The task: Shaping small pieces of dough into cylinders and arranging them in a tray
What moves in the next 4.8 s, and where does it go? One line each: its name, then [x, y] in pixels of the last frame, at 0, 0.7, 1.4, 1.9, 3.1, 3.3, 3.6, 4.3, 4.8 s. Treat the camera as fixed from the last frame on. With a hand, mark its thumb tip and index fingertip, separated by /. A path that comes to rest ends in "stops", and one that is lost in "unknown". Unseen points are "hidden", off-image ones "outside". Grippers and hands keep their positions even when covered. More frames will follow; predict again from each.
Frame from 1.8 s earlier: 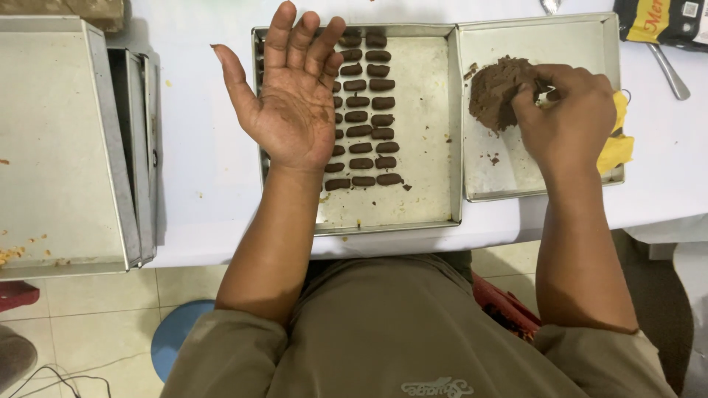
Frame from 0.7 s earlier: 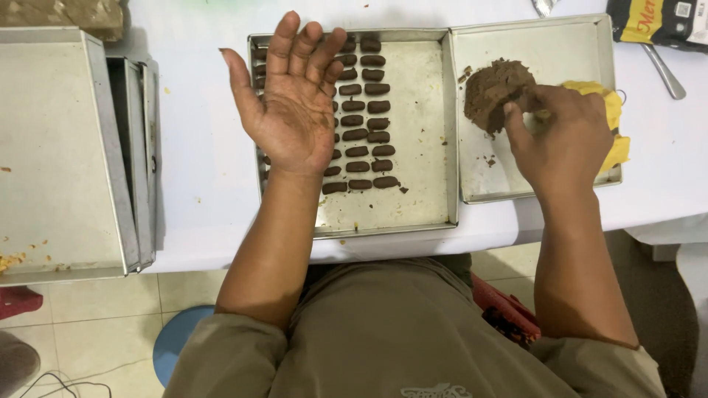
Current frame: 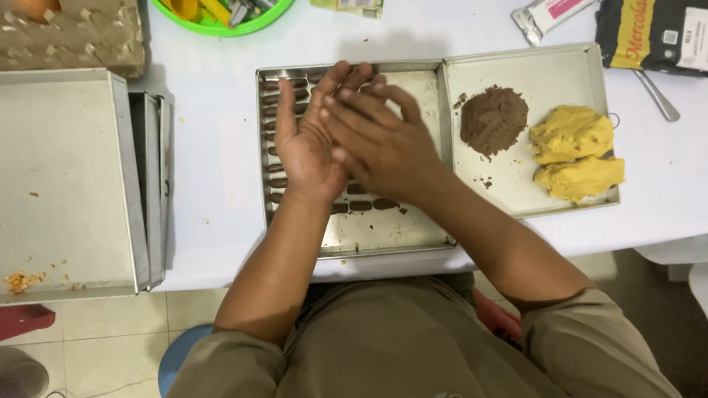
small brown dough piece: hidden hidden hidden [311, 143] [326, 128] hidden hidden hidden hidden
left hand: [282, 81]/[346, 70] [231, 101]/[290, 48] [263, 87]/[339, 52] [225, 111]/[280, 47] [237, 103]/[311, 46] [262, 90]/[344, 50] [251, 94]/[335, 43] [264, 89]/[336, 49] [261, 92]/[342, 50]
right hand: [334, 146]/[321, 116] [333, 186]/[313, 136] [335, 205]/[307, 162] [342, 190]/[314, 157] [349, 162]/[331, 116] [339, 196]/[313, 159] [357, 153]/[339, 107] [342, 197]/[314, 154] [339, 190]/[315, 141]

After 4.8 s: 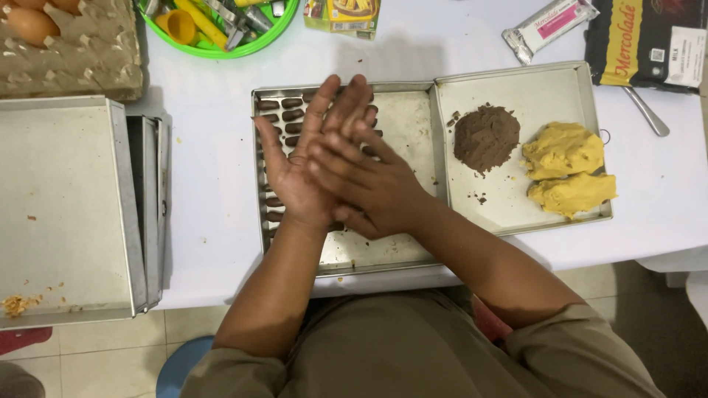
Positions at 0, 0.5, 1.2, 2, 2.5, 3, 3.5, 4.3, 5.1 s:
left hand: [255, 119]/[335, 76] [200, 146]/[256, 73] [219, 138]/[287, 71] [234, 131]/[318, 71] [225, 131]/[303, 68] [223, 135]/[301, 68] [227, 133]/[304, 67] [228, 131]/[307, 68] [232, 129]/[309, 69]
right hand: [333, 213]/[309, 165] [330, 208]/[311, 158] [333, 203]/[317, 150] [326, 225]/[302, 179] [329, 225]/[304, 180] [329, 204]/[309, 158] [332, 203]/[315, 150] [336, 187]/[321, 140] [337, 225]/[307, 194]

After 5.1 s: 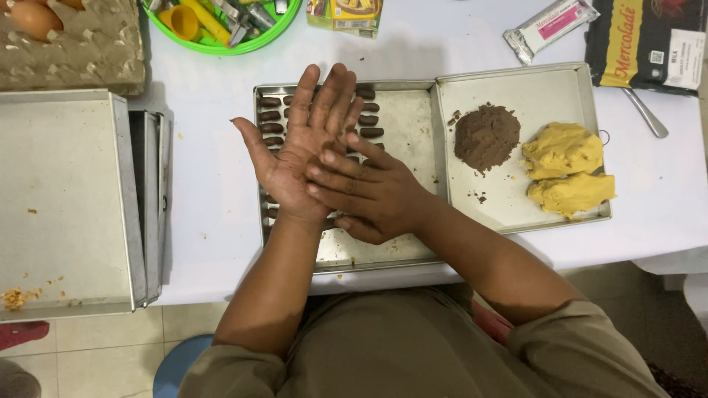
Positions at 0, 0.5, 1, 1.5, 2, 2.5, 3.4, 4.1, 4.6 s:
right hand: [339, 221]/[310, 190] [336, 187]/[321, 145] [333, 191]/[316, 151] [336, 206]/[310, 165] [337, 192]/[318, 146] [337, 197]/[314, 152] [334, 205]/[312, 161] [342, 179]/[325, 135] [337, 198]/[316, 150]

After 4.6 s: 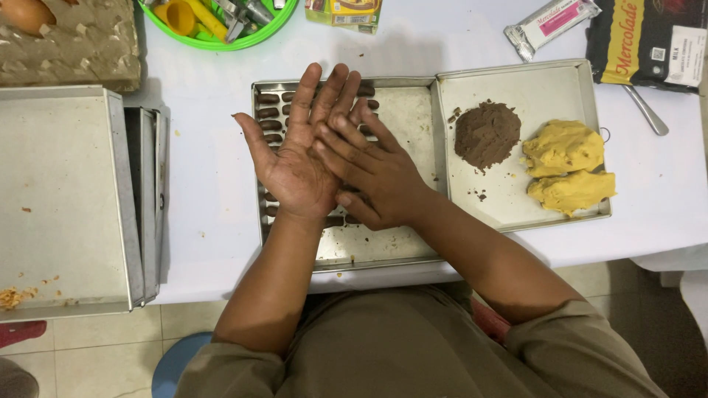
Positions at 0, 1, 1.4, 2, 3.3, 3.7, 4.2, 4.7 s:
small brown dough piece: hidden hidden hidden [316, 151] [335, 170] [334, 171] [337, 168] [321, 165]
left hand: [237, 120]/[315, 66] [237, 121]/[316, 68] [237, 122]/[315, 67] [237, 119]/[315, 66] [281, 99]/[368, 92] [285, 99]/[371, 91] [291, 97]/[375, 92] [256, 104]/[339, 72]
right hand: [337, 197]/[315, 148] [338, 189]/[314, 150] [338, 202]/[312, 156] [336, 181]/[319, 141] [339, 178]/[335, 155] [335, 181]/[335, 154] [335, 176]/[337, 155] [341, 202]/[327, 168]

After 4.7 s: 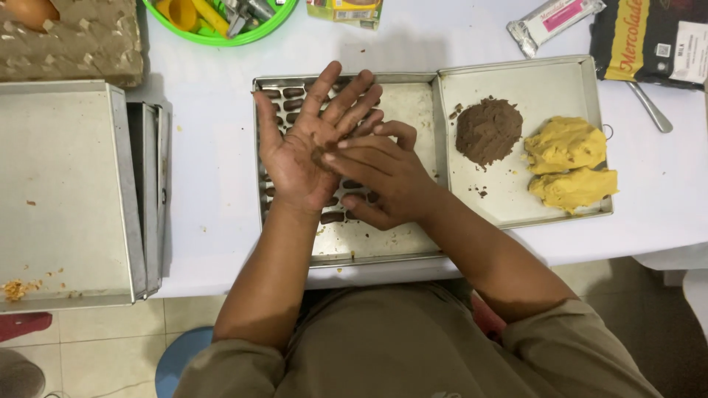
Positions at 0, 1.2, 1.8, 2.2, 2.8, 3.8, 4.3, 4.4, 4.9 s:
small brown dough piece: [320, 157] [319, 158] [371, 153] [422, 133] [389, 89] [389, 82] stops
left hand: [256, 96]/[340, 65] [244, 105]/[327, 57] [230, 114]/[311, 57] [206, 120]/[274, 51] [205, 127]/[271, 63] [219, 121]/[292, 67] [223, 116]/[294, 65] [225, 116]/[295, 66] [229, 112]/[301, 64]
right hand: [340, 195]/[327, 161] [344, 174]/[319, 157] [368, 162]/[365, 158] [438, 133]/[423, 113] [389, 96]/[391, 80] [527, 113]/[524, 83] [490, 143]/[504, 99] [493, 136]/[500, 109] [504, 136]/[509, 114]

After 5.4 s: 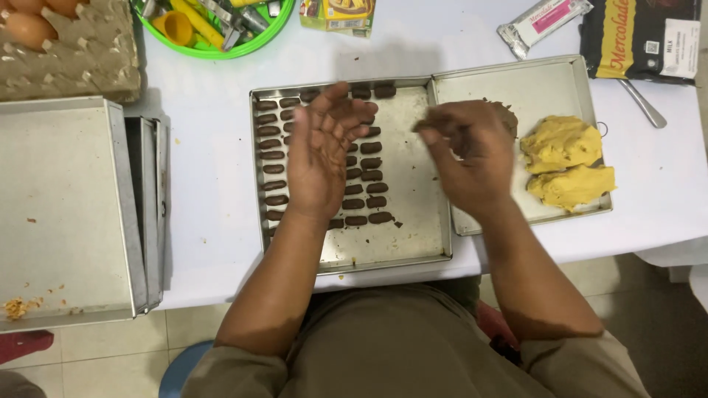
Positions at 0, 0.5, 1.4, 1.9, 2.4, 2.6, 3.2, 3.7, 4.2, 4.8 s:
small brown dough piece: [425, 126] [419, 129] [515, 136] [420, 137] [356, 151] [331, 156] [331, 160] [347, 151] [343, 152] [344, 142]
left hand: [291, 112]/[347, 85] [405, 153]/[401, 127] [385, 140]/[392, 125] [370, 129]/[392, 119] [240, 116]/[306, 75] [241, 116]/[312, 72] [244, 116]/[320, 77] [312, 101]/[358, 96] [332, 108]/[372, 106] [324, 112]/[359, 87]
right hand: [420, 129]/[429, 111] [419, 137]/[430, 125] [504, 138]/[514, 117] [412, 146]/[411, 136] [321, 183]/[306, 154] [336, 166]/[330, 141] [331, 160]/[339, 153] [353, 148]/[359, 149] [395, 135]/[400, 120] [373, 164]/[363, 109]

